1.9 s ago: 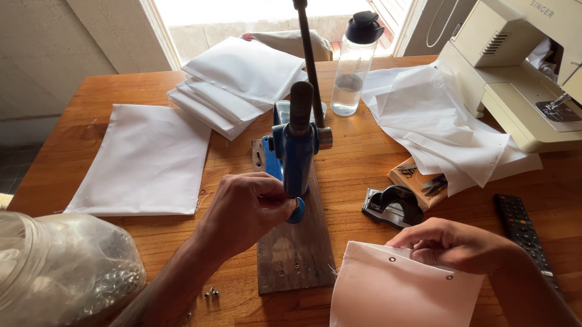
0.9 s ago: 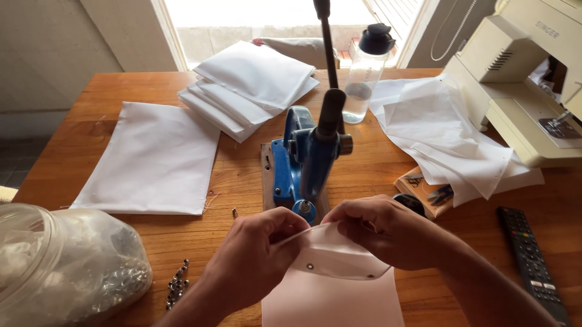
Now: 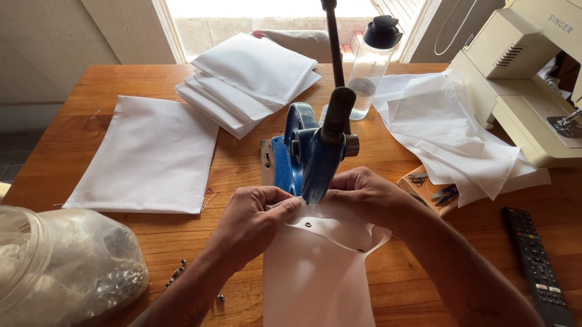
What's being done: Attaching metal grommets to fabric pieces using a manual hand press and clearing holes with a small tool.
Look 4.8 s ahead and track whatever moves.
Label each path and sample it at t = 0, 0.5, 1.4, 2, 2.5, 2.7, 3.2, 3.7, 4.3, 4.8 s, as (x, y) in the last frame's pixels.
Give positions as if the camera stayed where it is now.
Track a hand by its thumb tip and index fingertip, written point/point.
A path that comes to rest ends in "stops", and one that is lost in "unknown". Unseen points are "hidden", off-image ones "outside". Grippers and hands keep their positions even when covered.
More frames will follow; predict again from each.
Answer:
white fabric pouch with grommets: (318, 271) (331, 272) (341, 269) (340, 271) (333, 268) (328, 262) (335, 263) (328, 295) stops
hand press lever with blue grip: (334, 41) (334, 41) (341, 25) (477, 118) (450, 255) (442, 249) (354, 13) (328, 38) stops
left hand: (297, 200)/(303, 207) (300, 206)/(311, 197) (304, 210)/(304, 205) (302, 209)/(308, 200) (289, 197)/(306, 199) (287, 198)/(305, 198) (295, 207)/(307, 198) (286, 233)/(294, 218) (215, 290)/(205, 301) (228, 284)/(213, 295)
right hand: (312, 196)/(310, 206) (309, 202)/(316, 206) (347, 1)/outside (436, 167)/(552, 67) (394, 286)/(478, 306) (387, 263)/(471, 309) (373, 60)/outside (355, 233)/(355, 240) (358, 251)/(359, 256) (354, 253)/(355, 259)

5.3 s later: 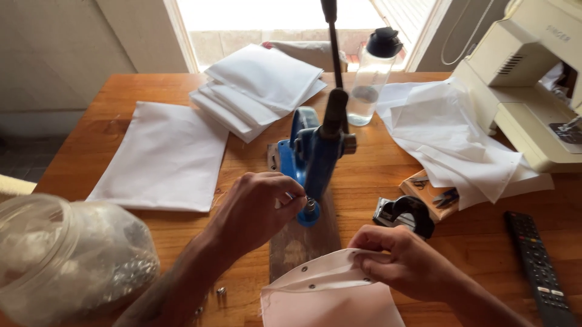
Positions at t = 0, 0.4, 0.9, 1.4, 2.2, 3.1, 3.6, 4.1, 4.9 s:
white fabric pouch with grommets: (332, 298) (348, 295) (335, 294) (292, 281) (293, 244) (279, 236) (265, 248) (213, 250) (213, 250)
hand press lever with blue grip: (335, 50) (335, 50) (335, 50) (335, 50) (335, 50) (335, 50) (397, 27) (444, 108) (419, 201)
left hand: (302, 202)/(301, 204) (310, 205)/(300, 213) (312, 226)/(308, 230) (282, 219)/(293, 222) (293, 201)/(302, 198) (310, 206)/(308, 204) (309, 206)/(310, 198) (289, 188)/(294, 190) (417, 168)/(451, 75)
right hand: (362, 264)/(354, 265) (361, 264)/(356, 265) (352, 261)/(350, 255) (326, 211)/(326, 218) (321, 194)/(315, 200) (356, 113)/(342, 116) outside (423, 159)/(435, 106) (344, 116)/(380, 83)

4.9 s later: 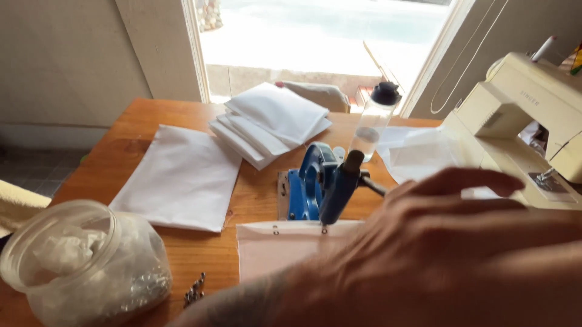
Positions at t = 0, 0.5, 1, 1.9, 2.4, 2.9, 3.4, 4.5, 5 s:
white fabric pouch with grommets: (277, 250) (277, 250) (310, 284) (323, 295) (311, 292) (333, 301) (331, 305) (359, 297) (385, 313)
hand press lever with blue grip: (436, 223) (460, 233) (352, 87) (355, 104) stops
left hand: (438, 197)/(465, 135) (397, 215)/(420, 121) (302, 235)/(300, 209) (308, 273)/(304, 271) (291, 303)/(291, 316) (307, 263)/(304, 246) (294, 253)/(298, 247) (306, 296)/(305, 283) (301, 289)/(304, 293)
right hand: (379, 154)/(408, 133) (410, 138)/(434, 138) (362, 124)/(363, 97) (354, 293)/(366, 285) (360, 308)/(352, 299) (372, 270)/(368, 268) (378, 258)/(378, 259) (406, 318)/(396, 303) (430, 325)/(426, 326)

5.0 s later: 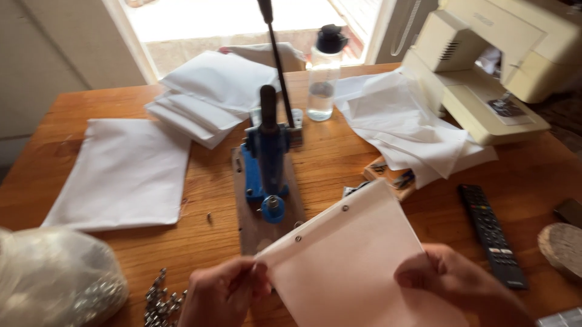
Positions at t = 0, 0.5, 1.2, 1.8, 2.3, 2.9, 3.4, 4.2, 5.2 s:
white fabric pouch with grommets: (355, 272) (359, 280) (357, 281) (340, 276) (317, 290) (329, 294) (349, 292) (370, 279) (373, 282)
black thread snips: (404, 179) (404, 179) (358, 222) (307, 271) (309, 251) (315, 249) (348, 280) (384, 283) (370, 304)
loose white thread: hidden hidden hidden (268, 272) (248, 260) (264, 260) (285, 268) hidden hidden
left hand: (263, 269)/(269, 272) (272, 296)/(274, 299) (262, 294)/(263, 293) (256, 272)/(255, 274) (197, 246)/(201, 245) (254, 251)/(250, 256) (272, 260)/(267, 263) (354, 319)/(343, 306) (358, 322)/(344, 288)
right hand: (401, 273)/(399, 275) (432, 184)/(410, 174) (404, 193)/(395, 187) (310, 279)/(295, 263) (312, 260)/(302, 241) (319, 261)/(307, 245) (351, 290)/(343, 265) (382, 292)/(370, 272) (379, 314)/(373, 292)

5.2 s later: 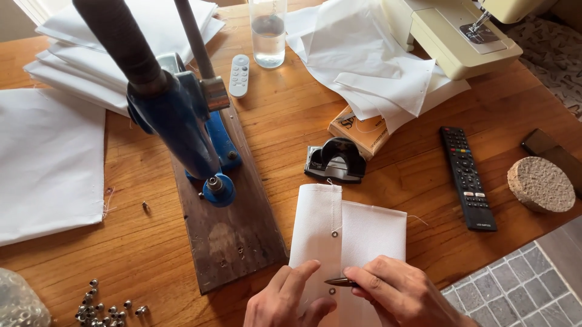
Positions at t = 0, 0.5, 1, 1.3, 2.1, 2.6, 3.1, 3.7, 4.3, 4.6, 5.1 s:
white fabric pouch with grommets: (347, 254) (346, 258) (344, 260) (344, 259) (349, 276) (346, 278) (346, 272) (348, 270) (337, 286) (334, 290) (333, 290)
black thread snips: (346, 282) (361, 246) (353, 238) (358, 233) (368, 248) (374, 273) (370, 285) (353, 312) (356, 267) (348, 263) (345, 263)
left hand: (334, 297)/(316, 264) (327, 282)/(307, 261) (330, 283)/(315, 249) (332, 286)/(312, 245) (332, 266)/(313, 224) (312, 243)/(309, 249) (325, 248)/(327, 225) (323, 244)/(313, 244) (324, 247)/(313, 244) (327, 248)/(316, 243) (328, 251)/(318, 242)
right hand: (356, 290)/(348, 269) (366, 259)/(356, 240) (357, 250)/(350, 230) (360, 242)/(352, 228) (360, 260)/(361, 245) (366, 283)/(364, 272) (372, 290)/(365, 279) (371, 315)/(353, 304) (361, 283)/(336, 265) (353, 277)/(331, 258) (350, 273)/(329, 257)

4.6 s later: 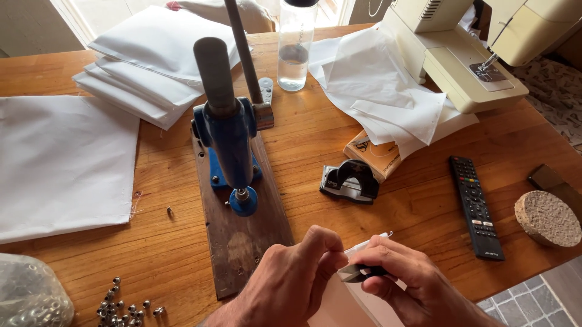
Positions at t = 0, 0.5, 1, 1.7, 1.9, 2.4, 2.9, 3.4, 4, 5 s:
white fabric pouch with grommets: (346, 300) (344, 299) (355, 282) (370, 287) (368, 292) (368, 291) (376, 279) (359, 278) (359, 278) (361, 283)
black thread snips: (362, 272) (360, 271) (388, 286) (383, 266) (377, 270) (374, 269) (376, 262) (362, 242) (321, 249) (395, 237)
loose white thread: hidden hidden hidden hidden hidden hidden hidden (260, 229) (243, 238) (141, 260)
left hand: (342, 258)/(332, 251) (342, 260)/(333, 251) (330, 244)/(325, 231) (347, 275)/(325, 248) (347, 277)/(324, 249) (346, 278)/(325, 249) (320, 261)/(331, 228) (280, 273)/(281, 242) (258, 257)/(255, 264) outside/(278, 325)
right hand: (368, 285)/(346, 267) (365, 280)/(344, 266) (363, 299)/(373, 305) (400, 266)/(379, 278) (396, 267)/(372, 281) (390, 269)/(371, 278) (386, 270)/(358, 262) (363, 251)/(349, 247) (320, 256)/(317, 251) (400, 249)/(382, 240)

